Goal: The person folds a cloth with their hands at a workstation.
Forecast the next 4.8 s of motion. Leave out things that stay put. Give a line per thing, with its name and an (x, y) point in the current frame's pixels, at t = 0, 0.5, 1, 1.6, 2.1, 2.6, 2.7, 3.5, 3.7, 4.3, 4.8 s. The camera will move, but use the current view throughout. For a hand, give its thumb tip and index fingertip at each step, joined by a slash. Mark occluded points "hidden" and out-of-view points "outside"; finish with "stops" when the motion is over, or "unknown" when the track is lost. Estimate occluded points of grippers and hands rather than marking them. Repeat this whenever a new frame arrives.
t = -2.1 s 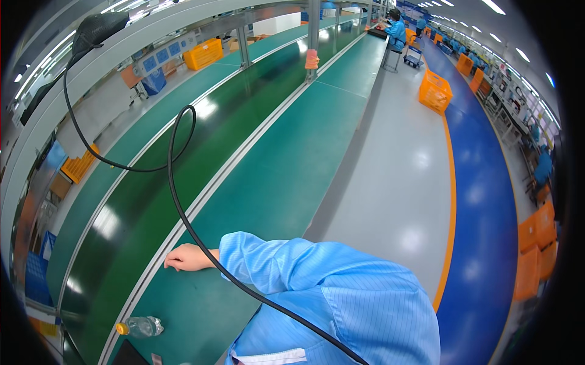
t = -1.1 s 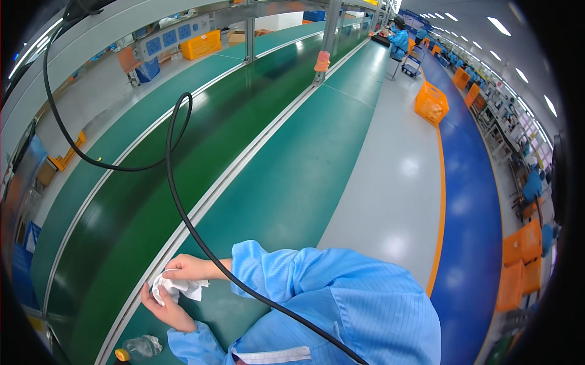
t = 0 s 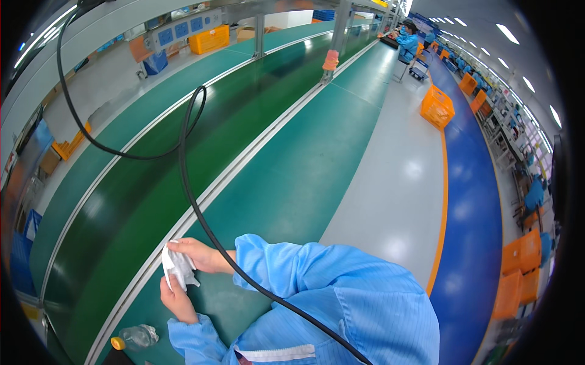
white cloth: (178, 266) (179, 262) (185, 264) (184, 266) (182, 269) (183, 261) (183, 257) (186, 264) (186, 267) (185, 251) (167, 256)
left hand: (170, 276)/(176, 275) (162, 276)/(150, 264) (167, 269)/(165, 261) (174, 264)/(164, 256) (170, 267)/(167, 261) (175, 264)/(167, 257) (175, 263)/(171, 257) (178, 262)/(167, 256) (183, 262)/(177, 257) (186, 267)/(185, 261) (179, 264)/(174, 256)
right hand: (167, 244)/(165, 255) (171, 245)/(167, 252) (183, 245)/(177, 245) (183, 256)/(179, 252) (177, 259)/(170, 253) (181, 244)/(180, 250) (180, 240)/(179, 248) (177, 248)/(174, 249) (176, 250)/(173, 255) (182, 227)/(178, 233) (175, 252)/(172, 251)

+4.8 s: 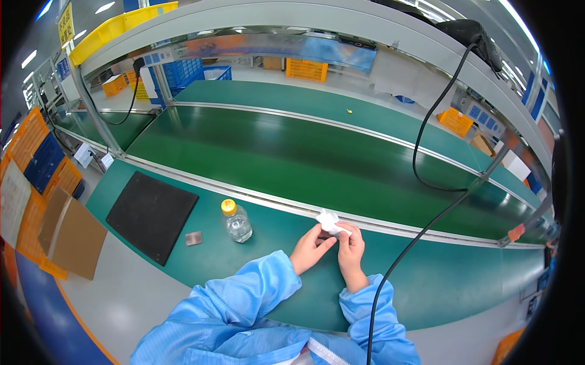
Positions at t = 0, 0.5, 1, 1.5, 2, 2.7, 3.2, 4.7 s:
white cloth: (331, 224) (334, 235) (339, 237) (334, 240) (347, 229) (345, 229) (341, 239) (328, 255)
left hand: (331, 237)/(332, 229) (333, 242)/(336, 235) (334, 240)/(338, 232) (330, 239)/(335, 234) (341, 236)/(337, 218) (343, 235)/(343, 222) (336, 227)/(336, 224) (323, 262)/(317, 249)
right hand: (341, 230)/(339, 226) (347, 228)/(338, 224) (352, 228)/(341, 223) (347, 230)/(338, 220) (359, 218)/(353, 218) (354, 215)/(352, 208) (356, 220)/(348, 213) (340, 233)/(338, 231)

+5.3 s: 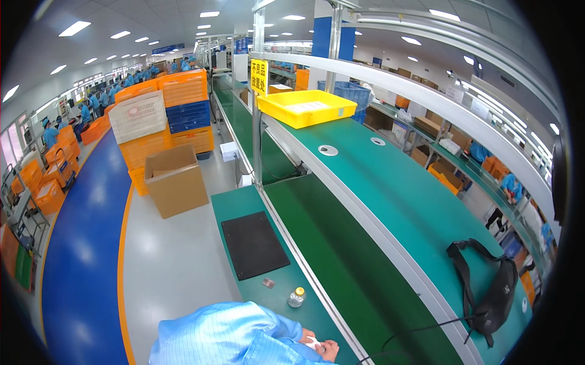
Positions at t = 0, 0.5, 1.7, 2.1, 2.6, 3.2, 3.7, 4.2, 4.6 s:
white cloth: (314, 344) (330, 339) (330, 341) (331, 337) (333, 340) (327, 343) stops
left hand: (313, 343)/(314, 341) (312, 341)/(313, 344) (290, 361)/(302, 364) (291, 354)/(301, 359) (298, 355)/(305, 358) (300, 360)/(296, 359) (292, 363)/(285, 361) (274, 351)/(280, 346) (276, 359)/(274, 358)
right hand: (318, 346)/(321, 342) (346, 339)/(340, 339) (334, 344)/(335, 347) (333, 338)/(337, 340) (334, 340)/(340, 339) (341, 339)/(341, 342) stops

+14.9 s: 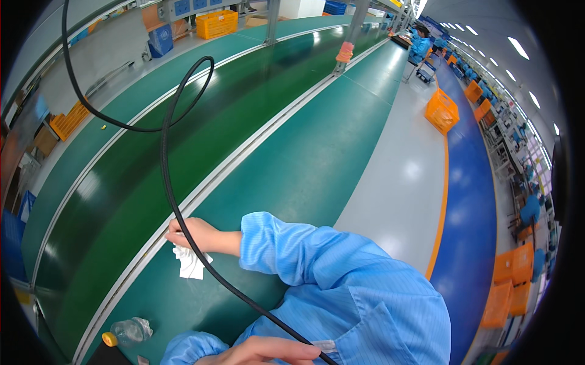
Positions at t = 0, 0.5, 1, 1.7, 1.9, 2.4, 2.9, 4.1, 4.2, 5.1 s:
right hand: (169, 237)/(179, 237) (174, 233)/(170, 229) (177, 230)/(171, 220) (176, 229)/(169, 221) (179, 227)/(172, 221) (177, 224)/(172, 220) (174, 222)/(168, 220) stops

